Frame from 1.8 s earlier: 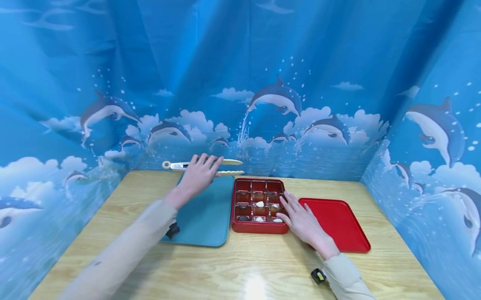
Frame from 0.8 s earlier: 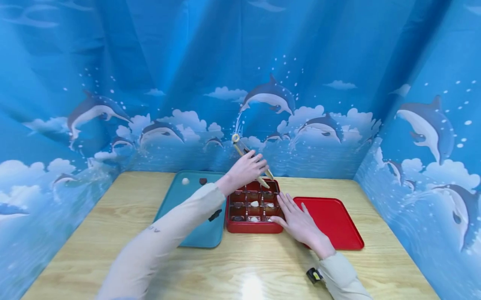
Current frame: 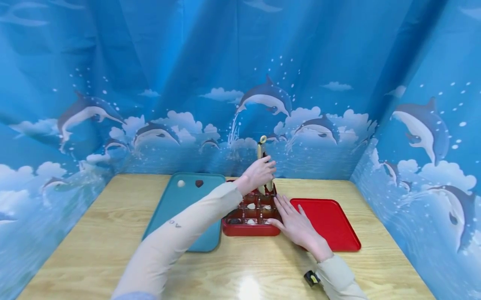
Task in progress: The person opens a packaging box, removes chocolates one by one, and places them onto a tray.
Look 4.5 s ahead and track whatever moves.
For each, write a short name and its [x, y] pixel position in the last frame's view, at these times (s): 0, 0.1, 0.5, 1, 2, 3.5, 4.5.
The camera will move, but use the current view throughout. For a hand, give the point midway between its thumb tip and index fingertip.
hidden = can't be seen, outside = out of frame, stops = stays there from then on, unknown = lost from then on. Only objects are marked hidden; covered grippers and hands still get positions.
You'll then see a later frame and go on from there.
cream-tipped metal tongs: [265, 166] [264, 166] [265, 166] [265, 169] [233, 166] [191, 169] [181, 173]
round dark chocolate: hidden hidden hidden hidden [263, 177] [215, 180] [214, 183]
left hand: [266, 177] [265, 177] [266, 177] [266, 181] [247, 169] [202, 170] [196, 171]

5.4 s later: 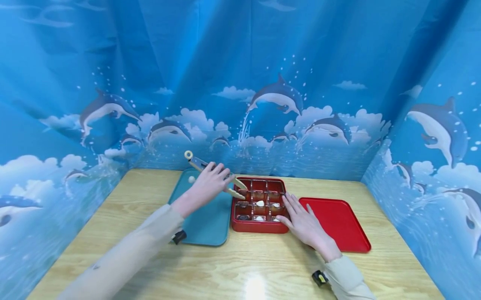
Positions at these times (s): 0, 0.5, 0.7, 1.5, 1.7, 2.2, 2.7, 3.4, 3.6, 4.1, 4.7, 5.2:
cream-tipped metal tongs: [216, 174] [233, 174] [236, 176] [227, 180] [220, 181] [207, 183] [181, 182] [149, 179] [153, 180] [153, 185] [170, 185] [199, 178]
rectangular brown chocolate: hidden hidden hidden hidden [248, 200] [245, 193] [221, 181] [184, 185] [186, 189] stops
left hand: [231, 184] [238, 184] [238, 187] [235, 188] [233, 189] [225, 187] [200, 181] [169, 182] [170, 184] [171, 187] [187, 179] [217, 181]

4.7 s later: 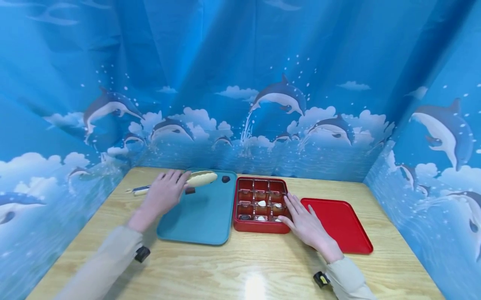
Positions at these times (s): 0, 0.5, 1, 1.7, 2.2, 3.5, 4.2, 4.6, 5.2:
cream-tipped metal tongs: [172, 184] [201, 177] [224, 172] [249, 174] [257, 176] [248, 178] [231, 182] [213, 178] [176, 176]
white heart-shaped chocolate: [262, 203] [262, 203] [262, 203] [262, 203] [262, 203] [264, 201] [264, 196] [250, 186] [214, 183]
left hand: [190, 178] [219, 180] [240, 176] [256, 182] [260, 186] [256, 187] [247, 187] [230, 181] [196, 179]

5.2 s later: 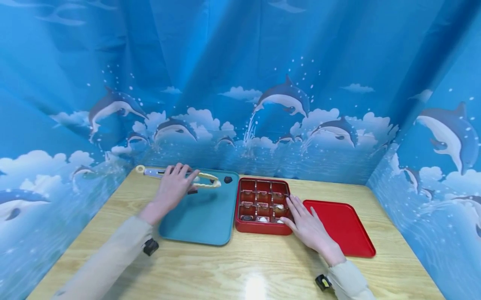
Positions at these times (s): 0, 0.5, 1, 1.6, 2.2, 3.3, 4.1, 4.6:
cream-tipped metal tongs: [179, 176] [180, 178] [180, 177] [203, 174] [241, 171] [273, 179] stops
white heart-shaped chocolate: [216, 183] [210, 191] stops
left hand: [198, 179] [196, 183] [199, 179] [223, 174] [260, 176] [279, 188] stops

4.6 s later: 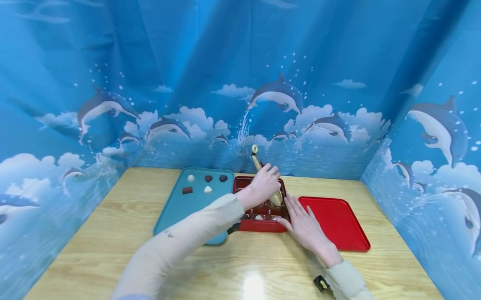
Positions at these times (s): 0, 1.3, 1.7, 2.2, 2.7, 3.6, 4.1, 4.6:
cream-tipped metal tongs: [267, 177] [264, 179] [253, 179] [230, 171] [192, 170] [200, 176] [182, 172] [194, 178]
white oval chocolate: hidden [278, 202] [278, 197] [262, 184] [227, 179] [223, 191] stops
left hand: [272, 186] [271, 187] [266, 185] [246, 175] [212, 174] [212, 183] [202, 171] [214, 183]

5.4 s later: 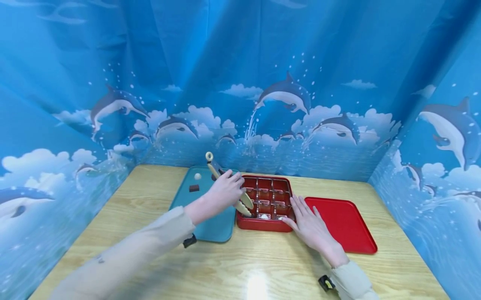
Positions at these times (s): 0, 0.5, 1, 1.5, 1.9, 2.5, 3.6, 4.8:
cream-tipped metal tongs: [229, 184] [241, 188] [241, 192] [241, 191] [233, 190] [215, 191] [143, 193] [164, 189]
dark oval chocolate: hidden hidden hidden hidden [253, 213] [253, 201] [185, 195] [188, 202]
left hand: [238, 196] [246, 200] [245, 202] [246, 201] [240, 197] [234, 197] [167, 193] [187, 189]

